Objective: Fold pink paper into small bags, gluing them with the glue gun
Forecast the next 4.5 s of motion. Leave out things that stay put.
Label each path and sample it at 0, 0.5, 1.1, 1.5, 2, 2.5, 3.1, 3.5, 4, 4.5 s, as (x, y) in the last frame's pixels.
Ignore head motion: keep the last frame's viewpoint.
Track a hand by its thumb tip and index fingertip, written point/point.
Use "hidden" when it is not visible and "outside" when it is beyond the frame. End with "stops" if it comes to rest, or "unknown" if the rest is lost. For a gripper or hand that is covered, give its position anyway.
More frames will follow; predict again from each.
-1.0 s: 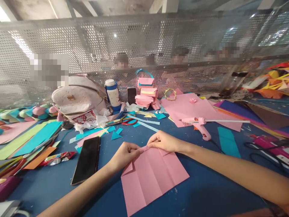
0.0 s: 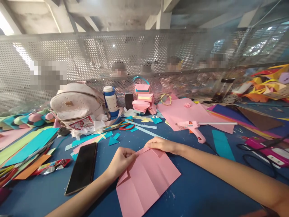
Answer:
creased pink paper sheet: (146, 180) (145, 178) (144, 176) (145, 174) (145, 165) (144, 163) (144, 162) (143, 157) stops
left hand: (140, 152)/(138, 163) (139, 151)/(133, 162) (138, 150)/(133, 162) (138, 150)/(137, 161) (132, 144)/(131, 157) (130, 143)/(122, 155) (130, 144)/(127, 156) (128, 142)/(130, 151) (126, 143)/(130, 149) (124, 140)/(129, 141)
right hand: (146, 145)/(146, 154) (146, 148)/(145, 154) (146, 146)/(152, 153) (144, 144)/(154, 150) (147, 136)/(152, 143) (147, 136)/(151, 143) (148, 135)/(152, 143) (149, 133)/(151, 140) (151, 135)/(155, 143) (154, 135)/(152, 137)

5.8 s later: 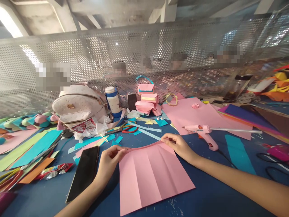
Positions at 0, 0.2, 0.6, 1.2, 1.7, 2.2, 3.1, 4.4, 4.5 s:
creased pink paper sheet: (152, 177) (150, 177) (149, 174) (154, 186) (149, 168) (141, 193) (138, 173) (135, 171) (134, 172)
left hand: (127, 149)/(125, 155) (125, 146)/(121, 154) (123, 145)/(119, 155) (136, 161)/(133, 159) (132, 155)/(131, 148) (138, 156)/(144, 151) (150, 216)/(146, 195) (152, 204)/(161, 189) (151, 203)/(161, 188)
right hand: (162, 138)/(162, 143) (161, 141)/(160, 142) (161, 139)/(159, 138) (158, 149)/(157, 152) (161, 142)/(159, 142) (160, 155)/(151, 151) (166, 184)/(167, 180) (162, 177)/(162, 180) (159, 177)/(159, 177)

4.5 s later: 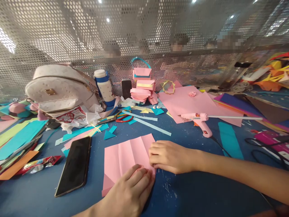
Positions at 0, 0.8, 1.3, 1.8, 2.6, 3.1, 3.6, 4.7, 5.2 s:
creased pink paper sheet: (130, 162) (130, 160) (132, 162) (130, 162) (132, 160) (132, 160) (133, 159) (133, 161) (136, 167)
left hand: (147, 191)/(157, 176) (147, 189)/(159, 174) (152, 189)/(160, 178) (99, 213)/(115, 189) (116, 173)/(118, 169) (110, 194)/(123, 175) (116, 202)/(124, 174) (123, 211)/(125, 170) (113, 190)/(115, 187)
right hand: (155, 166)/(155, 166) (162, 167)/(155, 158) (160, 172)/(154, 169) (148, 183)/(143, 178) (136, 177)/(122, 181) (170, 197)/(150, 173) (168, 197)/(150, 165) (171, 191)/(151, 159) (163, 175)/(163, 171)

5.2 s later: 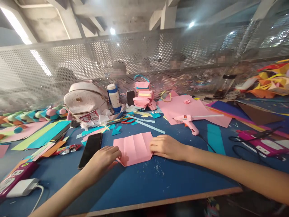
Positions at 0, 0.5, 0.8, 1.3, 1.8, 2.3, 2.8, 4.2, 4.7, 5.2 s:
creased pink paper sheet: (134, 149) (136, 153) (136, 149) (137, 154) (138, 153) (138, 153) (135, 156) (126, 157) (131, 158) (140, 154)
left hand: (118, 163)/(120, 161) (126, 173)/(123, 171) (125, 163)/(126, 167) (124, 179)/(134, 164) (130, 150)/(133, 146) (135, 154)/(138, 134) (133, 141)/(135, 128) (107, 133)/(111, 130) unknown
right hand: (153, 154)/(153, 153) (155, 163)/(156, 159) (156, 154)/(155, 158) (166, 175)/(148, 156) (157, 155)/(156, 158) (155, 159)/(156, 155) (155, 162)/(156, 156) (144, 129)/(140, 132) (147, 135)/(143, 135) (153, 132)/(148, 130)

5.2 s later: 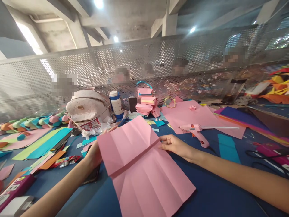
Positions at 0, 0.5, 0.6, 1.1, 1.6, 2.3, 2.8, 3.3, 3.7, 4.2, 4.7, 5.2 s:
creased pink paper sheet: (142, 168) (148, 167) (149, 168) (145, 170) (147, 172) (144, 171) (144, 171) (144, 171) (144, 171) (142, 169) (141, 163) (143, 163)
right hand: (157, 146)/(151, 143) (157, 152)/(167, 152) (157, 151)/(169, 151) (158, 149)/(166, 154) (158, 146)/(159, 144) (160, 184)/(153, 148) (159, 192)/(151, 152) (156, 147)/(152, 145) (161, 139)/(156, 133) (157, 143)/(156, 144) (155, 143)/(155, 147) (155, 147)/(154, 145)

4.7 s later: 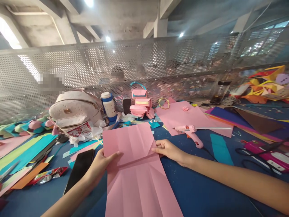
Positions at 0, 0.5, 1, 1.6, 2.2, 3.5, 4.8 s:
creased pink paper sheet: (136, 168) (139, 168) (142, 169) (144, 170) (143, 172) (147, 176) (146, 177)
left hand: (122, 151)/(122, 147) (125, 157)/(124, 155) (122, 156)/(123, 153) (121, 156)/(122, 154) (124, 161)/(123, 158) (123, 164)/(122, 161) (122, 166)/(118, 167)
right hand: (151, 149)/(152, 152) (151, 152)/(150, 149) (151, 146)/(149, 142) (148, 142)/(149, 142) (135, 182)/(126, 164) (133, 134)/(135, 135) (134, 181)/(128, 169)

